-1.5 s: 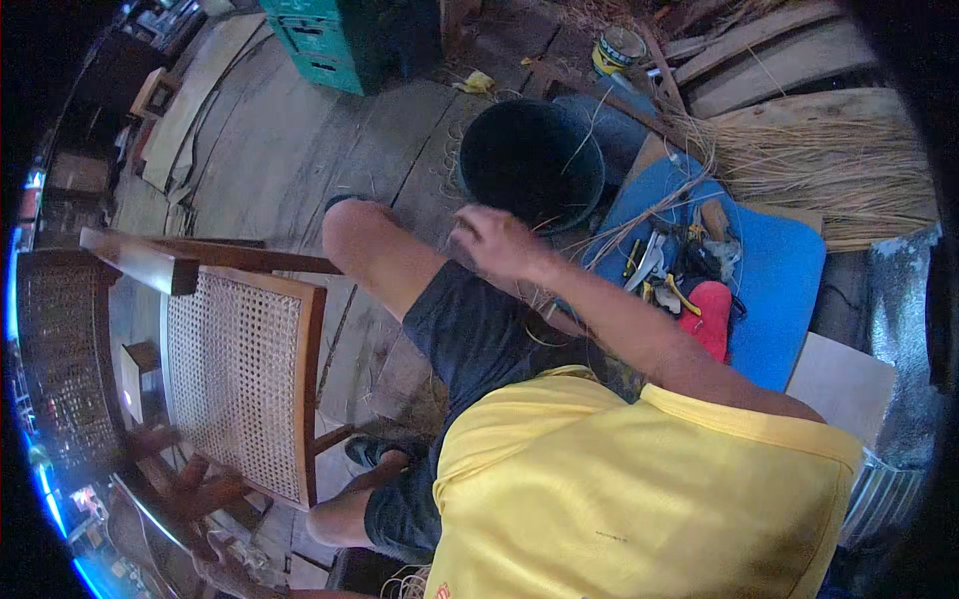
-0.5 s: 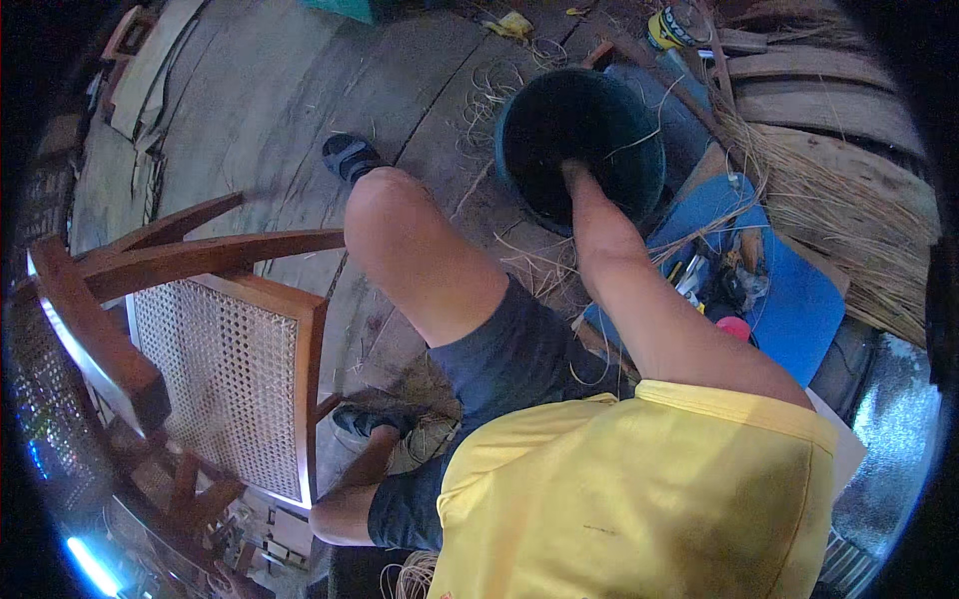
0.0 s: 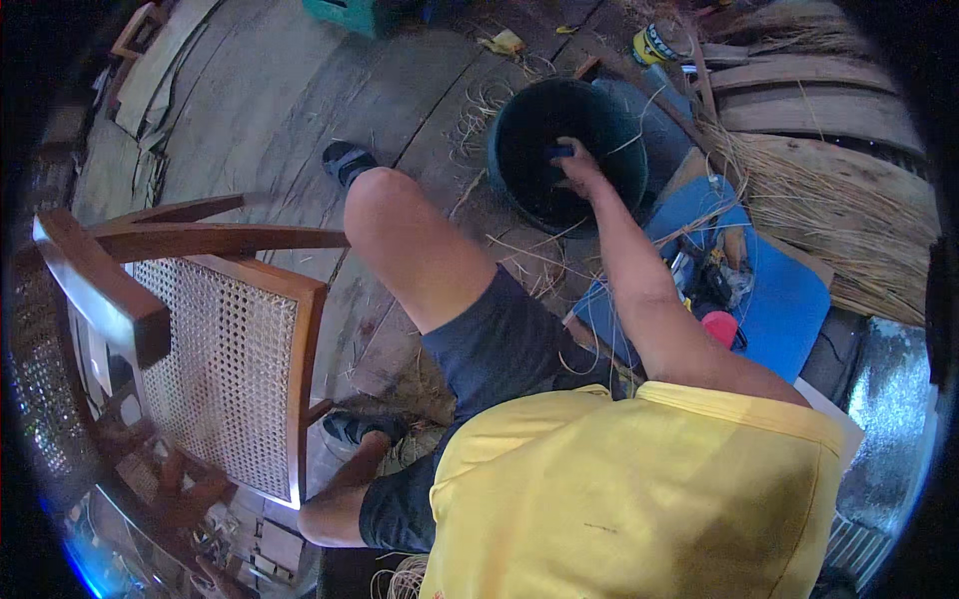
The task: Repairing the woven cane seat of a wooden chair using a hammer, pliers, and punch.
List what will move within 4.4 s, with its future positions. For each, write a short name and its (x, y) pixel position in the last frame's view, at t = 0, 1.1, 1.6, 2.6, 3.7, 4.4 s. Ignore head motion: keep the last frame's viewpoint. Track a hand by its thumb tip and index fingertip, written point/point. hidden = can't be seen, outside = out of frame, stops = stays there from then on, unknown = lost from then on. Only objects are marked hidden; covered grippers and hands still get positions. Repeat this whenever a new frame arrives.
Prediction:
small blue cloth: (560, 151) (549, 200) (568, 176) (599, 141) (577, 156) (694, 152)
left hand: (180, 546)/(179, 559) (200, 541)/(196, 550) (192, 529)/(189, 538) (190, 530)/(189, 535) (192, 531)/(196, 535) (199, 532)/(204, 536)
right hand: (552, 157)/(557, 142) (547, 215)/(548, 203) (567, 186)/(576, 178) (576, 141)/(580, 135) (552, 138)/(563, 142) (687, 130)/(708, 127)

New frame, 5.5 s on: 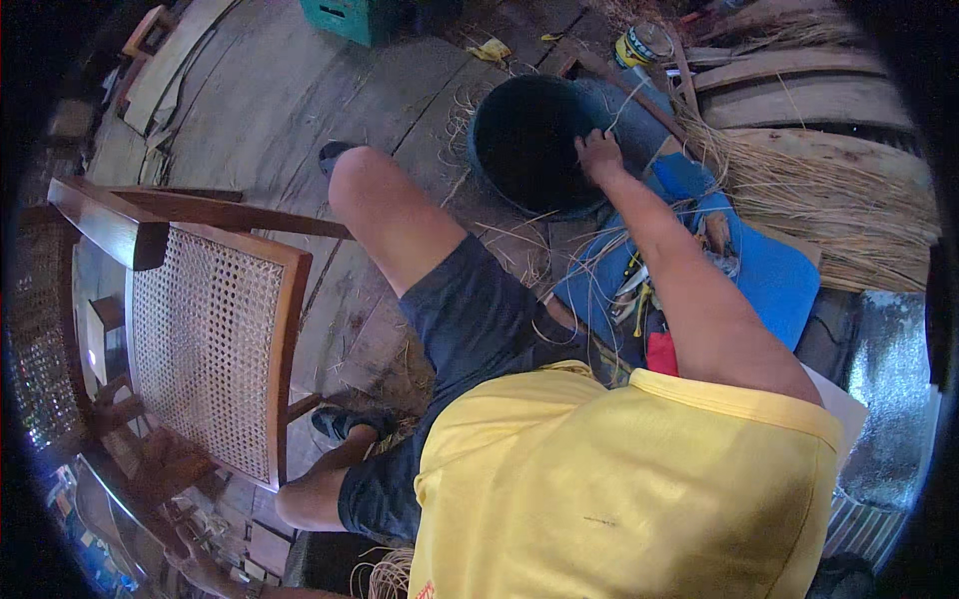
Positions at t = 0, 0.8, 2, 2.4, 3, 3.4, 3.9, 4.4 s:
bunch of short cane strips: hidden hidden (545, 127) (576, 89) (601, 101) (472, 61) hidden hidden
left hand: (172, 532)/(171, 544) (147, 506)/(140, 522) (155, 498)/(140, 513) (166, 495)/(150, 510) (181, 516)/(164, 532) (176, 520)/(163, 543) (182, 530)/(161, 536) (178, 537)/(183, 548)
right hand: (579, 160)/(578, 129) (553, 197)/(552, 182) (565, 147)/(559, 142) (620, 91)/(622, 90) unknown

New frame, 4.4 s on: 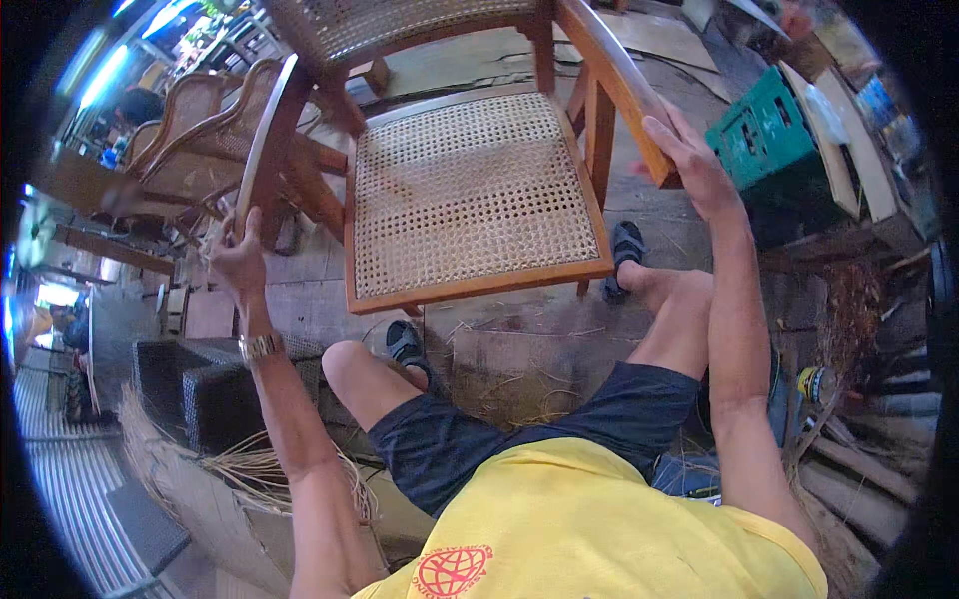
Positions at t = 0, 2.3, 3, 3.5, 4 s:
wooden armchair with woven cane seat: (465, 187) (459, 200) (460, 178) (459, 155) (443, 145)
left hand: (255, 210)/(235, 218) (286, 215)/(267, 242) (388, 190)/(346, 173) (621, 137)/(583, 133) (616, 135)/(573, 130)
right hand: (654, 118)/(658, 103) (611, 176)/(609, 124) (696, 240)/(695, 213) (750, 559)/(748, 568) (827, 424)/(818, 435)

